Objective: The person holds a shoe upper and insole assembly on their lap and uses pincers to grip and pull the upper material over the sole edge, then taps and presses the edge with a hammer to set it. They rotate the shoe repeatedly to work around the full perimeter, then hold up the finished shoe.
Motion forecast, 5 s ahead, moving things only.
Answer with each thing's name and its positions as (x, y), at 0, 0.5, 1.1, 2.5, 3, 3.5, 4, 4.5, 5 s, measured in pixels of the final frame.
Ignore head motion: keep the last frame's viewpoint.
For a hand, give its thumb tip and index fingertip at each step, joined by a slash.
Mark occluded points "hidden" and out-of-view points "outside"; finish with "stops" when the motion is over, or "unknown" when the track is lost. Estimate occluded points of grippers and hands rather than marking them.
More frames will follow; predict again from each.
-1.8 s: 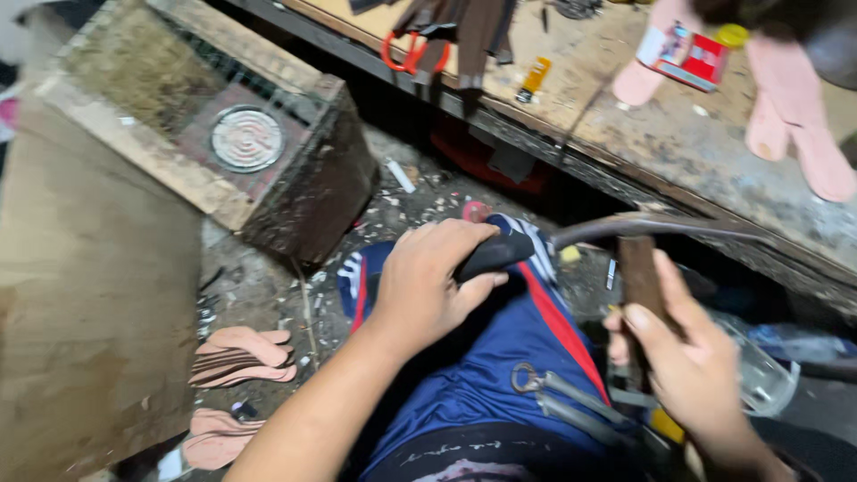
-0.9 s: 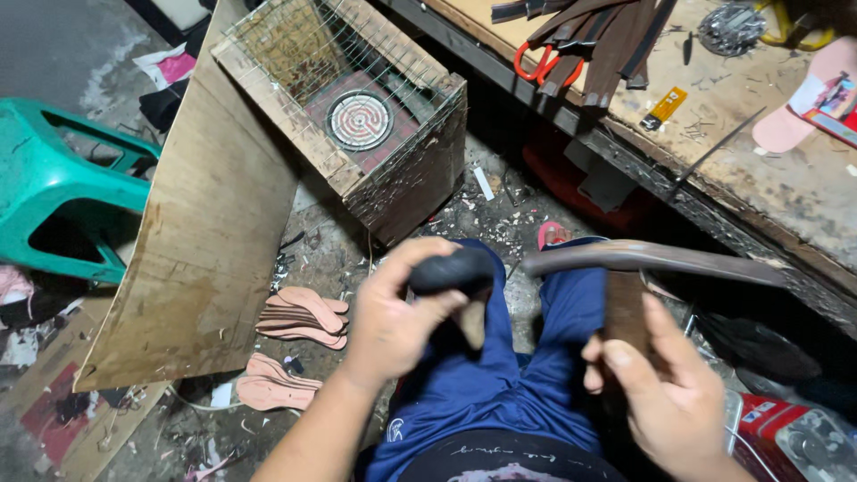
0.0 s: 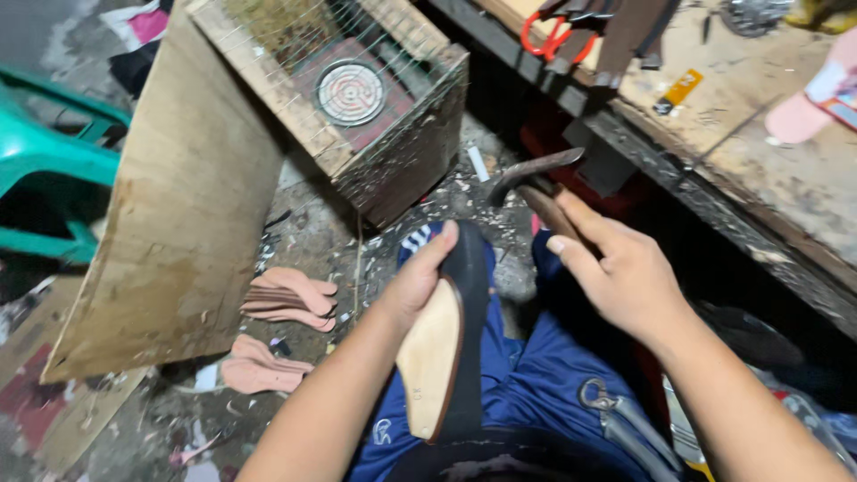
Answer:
black shoe on wooden last: (446, 341) (412, 306) (403, 290) (469, 292) (448, 273) (430, 250) (404, 257) (463, 268) (438, 285)
wooden-handled cobbler's hammer: (546, 208) (821, 211) (792, 210) stops
grey-handled pincers: (623, 428) (623, 428) (630, 431) (535, 368) (488, 326) (680, 213) (750, 122) (758, 138) (758, 138)
left hand: (449, 228)/(478, 255) (379, 242)/(410, 199) (358, 234)/(397, 200) (488, 299)/(508, 268) (444, 229)/(474, 227) (427, 224)/(396, 162) (363, 197)/(357, 167) (395, 212)/(466, 215) (391, 238)/(449, 239)
right hand: (561, 247)/(569, 195) (760, 275)/(786, 244) (628, 461)/(642, 416) (515, 366)/(489, 376) (461, 335)/(458, 338) (649, 209)/(671, 223) (705, 142)/(742, 113) (489, 372)/(500, 287) (501, 365)/(472, 311)

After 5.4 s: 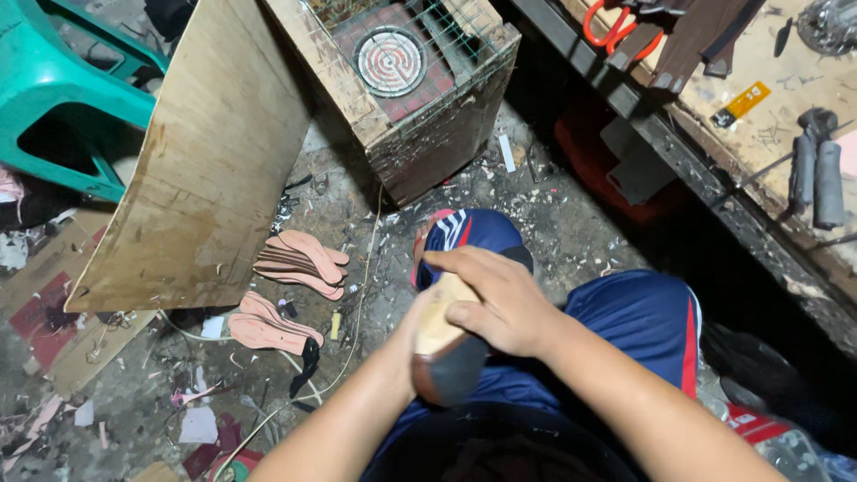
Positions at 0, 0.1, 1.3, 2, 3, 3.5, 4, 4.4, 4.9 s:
black shoe on wooden last: (453, 335) (435, 331) (492, 299) (475, 260) (459, 271) (465, 262) (476, 251) (467, 263) (467, 263)
black strap with brown edging: (731, 32) (731, 32) (731, 32) (731, 32) outside outside outside (462, 206) (436, 205)
left hand: (458, 275)/(485, 273) (448, 286)/(470, 272) (446, 261)/(505, 252) (460, 274)/(490, 277) (471, 279)/(429, 240) (473, 274)/(439, 234) (481, 235)/(457, 186) (446, 176)/(449, 163) (399, 176)/(412, 184)
right hand: (453, 313)/(439, 254) (431, 309)/(420, 259) (574, 248)/(522, 248) (439, 352)/(472, 337) outside/(765, 13) outside outside (548, 246)/(548, 257) (522, 266)/(530, 284)

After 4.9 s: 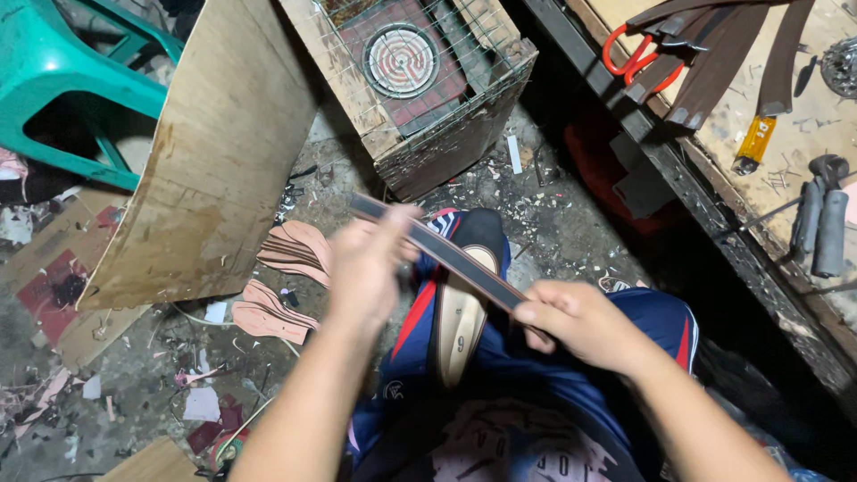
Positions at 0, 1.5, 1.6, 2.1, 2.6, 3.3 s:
black shoe on wooden last: (467, 300) (520, 305) (522, 315) (563, 345) (595, 328) (557, 322)
black strap with brown edging: (445, 254) (516, 327) (522, 340) (564, 374) (608, 331) (577, 317)
left hand: (409, 219)/(422, 225) (465, 294)/(486, 295) (469, 301)/(495, 301) (528, 335)/(532, 298) (557, 358)/(581, 282) (543, 345)/(558, 293)
right hand: (524, 310)/(531, 327) (554, 327)/(539, 311) (553, 333)/(543, 315) (588, 357)/(581, 328) (591, 343)/(586, 336) (578, 314)/(567, 297)

